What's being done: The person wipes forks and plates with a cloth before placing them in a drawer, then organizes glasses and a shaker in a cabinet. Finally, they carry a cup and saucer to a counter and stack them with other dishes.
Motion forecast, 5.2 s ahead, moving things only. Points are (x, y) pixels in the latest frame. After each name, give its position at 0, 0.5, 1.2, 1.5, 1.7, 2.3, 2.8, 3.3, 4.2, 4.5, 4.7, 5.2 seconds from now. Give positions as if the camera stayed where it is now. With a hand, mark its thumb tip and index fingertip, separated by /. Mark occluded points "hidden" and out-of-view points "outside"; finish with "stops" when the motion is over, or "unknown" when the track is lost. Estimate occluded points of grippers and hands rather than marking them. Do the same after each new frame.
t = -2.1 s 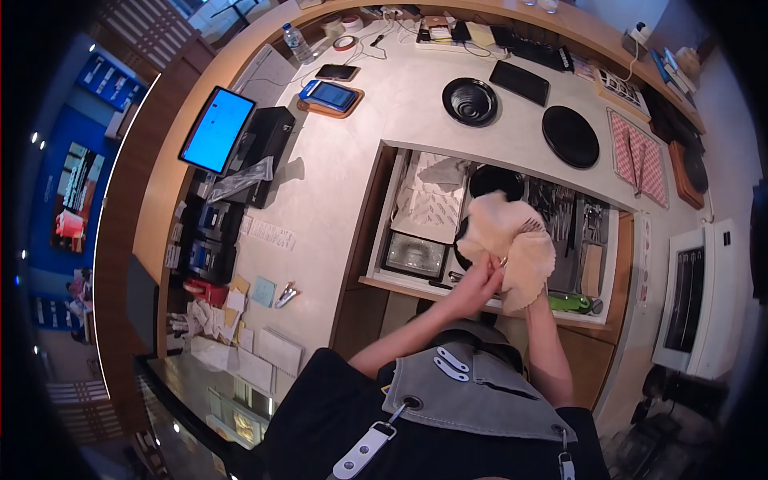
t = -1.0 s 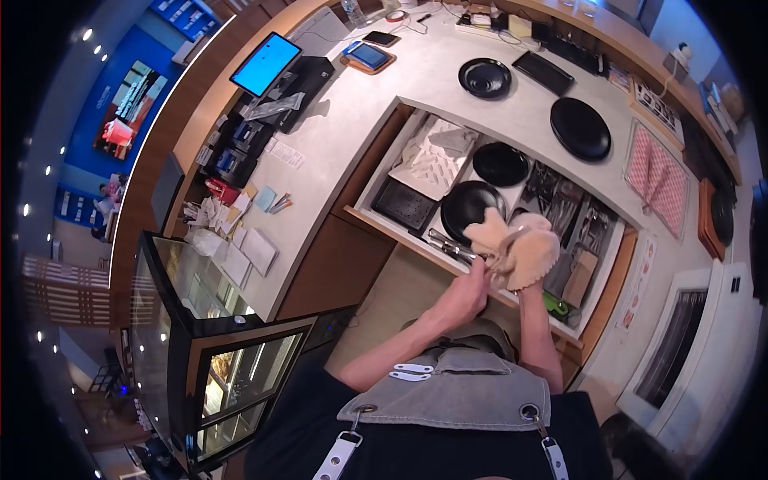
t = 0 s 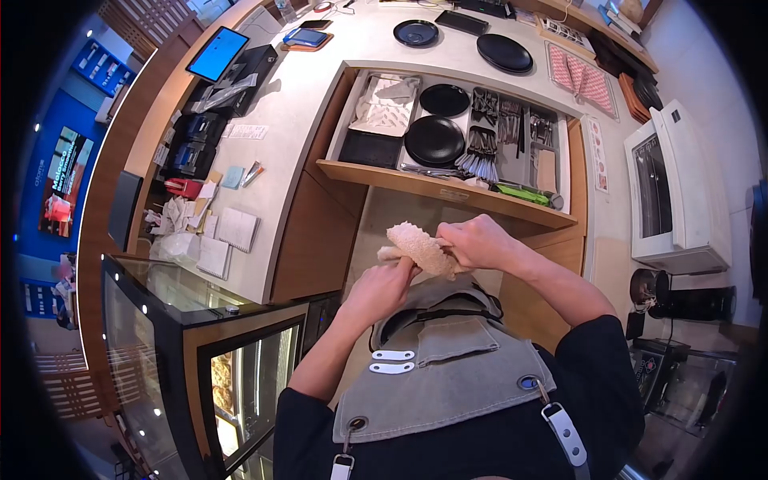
beige cloth: (420, 250) (449, 249) (525, 187) (478, 208) (448, 205) (457, 228) (436, 224) (393, 238) (441, 248) (472, 227) (494, 216) (507, 163)
pair of metal forks: (437, 232) (423, 276) (359, 202) (396, 191) (430, 190) (435, 193) (472, 180) (447, 184) (415, 186) (442, 158) (472, 150) hidden
left hand: (416, 273)/(405, 269) (412, 289)/(400, 284) (353, 234)/(349, 247) (396, 226)/(390, 239) (426, 225)/(419, 237) (425, 226)/(418, 233) (431, 240)/(429, 231) (326, 212)/(339, 197) (434, 195)/(446, 198) (463, 166)/(473, 170) (494, 155)/(498, 157) (477, 157)/(471, 161)
right hand: (447, 248)/(451, 241) (471, 255)/(479, 253) (537, 176)/(530, 157) (475, 214)/(481, 177) (450, 206)/(445, 188) (444, 233)/(444, 213) (471, 203)/(451, 190) (396, 259)/(395, 214) (438, 245)/(433, 216) (477, 211)/(471, 196) (501, 191)/(495, 179) (518, 139)/(512, 138)

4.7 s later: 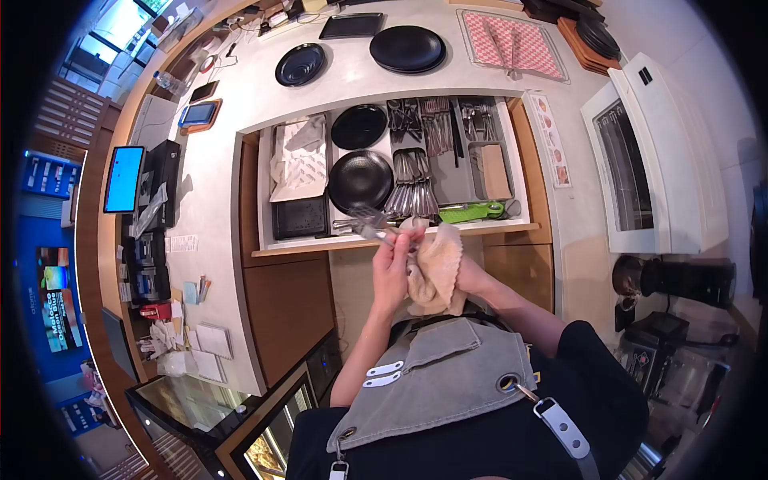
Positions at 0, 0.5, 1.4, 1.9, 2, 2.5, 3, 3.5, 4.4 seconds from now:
beige cloth: (437, 269) (448, 173) (460, 188) (383, 212) (351, 201) (288, 151) stops
small black ribbed plate: (300, 65) (300, 65) (300, 65) (300, 65) (300, 65) (300, 65) (302, 68) (307, 92) (345, 135)
left hand: (405, 237)/(413, 231) (393, 228)/(390, 226) (397, 214)/(394, 208) (331, 201)/(340, 179) (295, 188)/(304, 178) (261, 145)/(242, 138) (285, 70)/(279, 68) (299, 113)/(293, 120) (335, 148)/(325, 148)
right hand: (429, 264)/(421, 246) (452, 147)/(444, 148) (463, 170)/(454, 167) (355, 208)/(360, 191) (343, 207)/(345, 199) (353, 199)/(353, 194) (398, 175)/(397, 173) (343, 106)/(343, 111) (371, 140)/(372, 137)

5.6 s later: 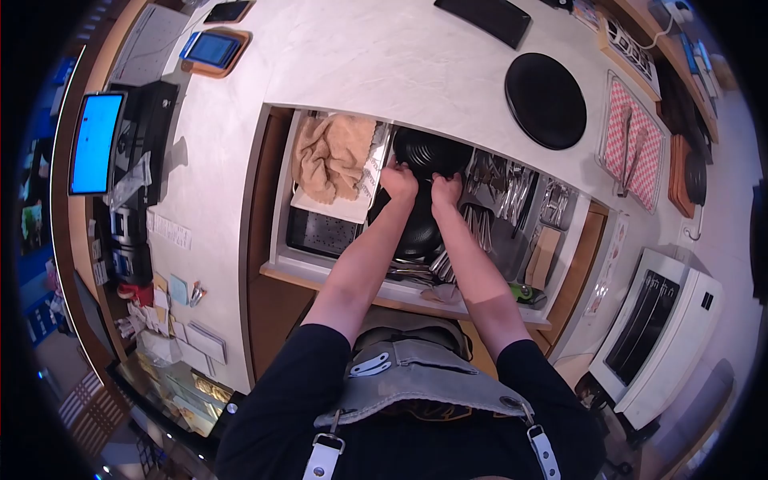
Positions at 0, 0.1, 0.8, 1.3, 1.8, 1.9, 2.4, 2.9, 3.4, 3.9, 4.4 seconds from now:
black plate with textured rim: (414, 228) (414, 228) (421, 220) (414, 227) (412, 230) (411, 231) (412, 235) (518, 220) (576, 128) (616, 175) (611, 202)
left hand: (401, 165)/(392, 155) (404, 165)/(392, 156) (399, 206)/(400, 178) (387, 198)/(399, 187) (389, 207)/(399, 191) (388, 205)/(398, 190) (394, 184)/(394, 183) (392, 196)/(397, 184) (394, 201)/(401, 192) (519, 87)/(497, 79) (524, 89)/(510, 85)
right hand: (433, 173)/(452, 168) (433, 176)/(449, 171) (443, 215)/(451, 191) (441, 210)/(435, 194) (432, 209)/(433, 197) (432, 209)/(433, 197) (448, 226)/(448, 215) (543, 244)/(542, 238) (591, 156)/(592, 153) (620, 208)/(621, 205) (610, 239)/(614, 231)

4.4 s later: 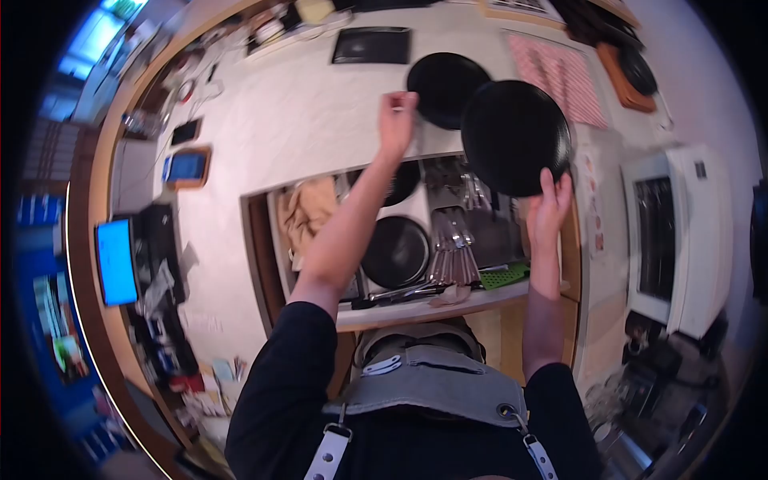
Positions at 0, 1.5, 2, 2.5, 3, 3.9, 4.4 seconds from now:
beige cloth: (307, 214) (510, 390) (549, 456) (563, 454) (533, 416) (305, 215) (313, 208)
black plate with textured rim: (516, 138) (497, 397) (549, 455) (554, 455) (537, 427) (216, 303) (236, 325)
left hand: (412, 95)/(405, 97) (477, 392)/(492, 364) (548, 451)/(553, 439) (548, 452)/(559, 437) (500, 436)/(512, 415) (191, 326)/(194, 311) (208, 346)/(211, 333)
right hand: (547, 170)/(549, 161) (486, 391)/(502, 381) (530, 459)/(553, 454) (550, 463)/(558, 461) (537, 442)/(555, 429) (342, 239)/(354, 225) (414, 229)/(415, 217)

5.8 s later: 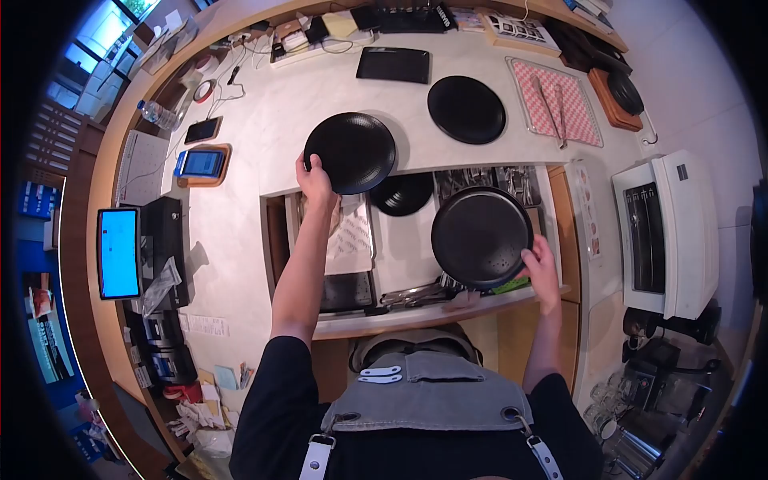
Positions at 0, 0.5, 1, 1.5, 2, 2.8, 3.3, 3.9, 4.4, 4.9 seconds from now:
black plate with textured rim: (349, 152) (371, 136) (319, 128) (320, 147) (355, 137) (363, 134) (370, 112) (369, 126) (374, 126) (380, 126)
flat black plate with raised rim: (482, 238) (506, 227) (405, 157) (388, 132) (406, 130) (406, 130) (406, 130) (406, 130) hidden hidden
smooth round black plate: (466, 109) (466, 109) (466, 109) (466, 109) (466, 109) (467, 109) (444, 101) (415, 124) (419, 130) hidden
left hand: (313, 155)/(310, 149) (337, 135)/(333, 131) (284, 143)/(282, 137) (286, 162)/(284, 157) (320, 142)/(315, 138) (329, 138)/(324, 134) (333, 116)/(327, 112) (335, 123)/(331, 121) (340, 118)/(333, 119) (347, 122)/(336, 121)
right hand: (525, 251)/(525, 233) (530, 261)/(532, 240) (434, 177)/(434, 157) (412, 151)/(413, 144) (458, 131)/(460, 132) (498, 117)/(507, 118) (470, 101)/(477, 95) (416, 127)/(424, 123) (419, 135)/(423, 132) (421, 137)/(426, 128)

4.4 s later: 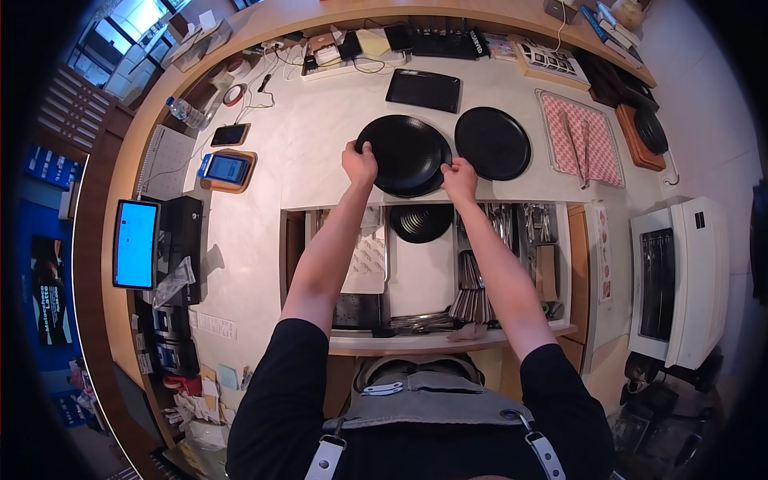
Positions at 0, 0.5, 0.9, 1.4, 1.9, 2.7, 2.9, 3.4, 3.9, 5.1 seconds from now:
black plate with textured rim: (400, 154) (405, 154) (406, 158) (438, 145) (496, 141) (493, 141) (492, 147) (470, 245) (434, 282) (422, 280)
left hand: (367, 142)/(359, 142) (373, 146)/(362, 144) (378, 151)/(362, 146) (407, 137)/(390, 131) (470, 130)/(453, 119) (468, 125)/(447, 126) (471, 135)/(447, 139) (441, 248)/(422, 242) (410, 291)/(407, 291) (406, 299)/(389, 296)
right hand: (443, 166)/(447, 163) (444, 168)/(451, 159) (448, 170)/(450, 162) (479, 158)/(487, 152) (527, 159)/(526, 155) (526, 152)/(526, 156) (520, 152)/(514, 155) (502, 243)/(505, 233) (452, 274)/(462, 255) (434, 265)/(441, 248)

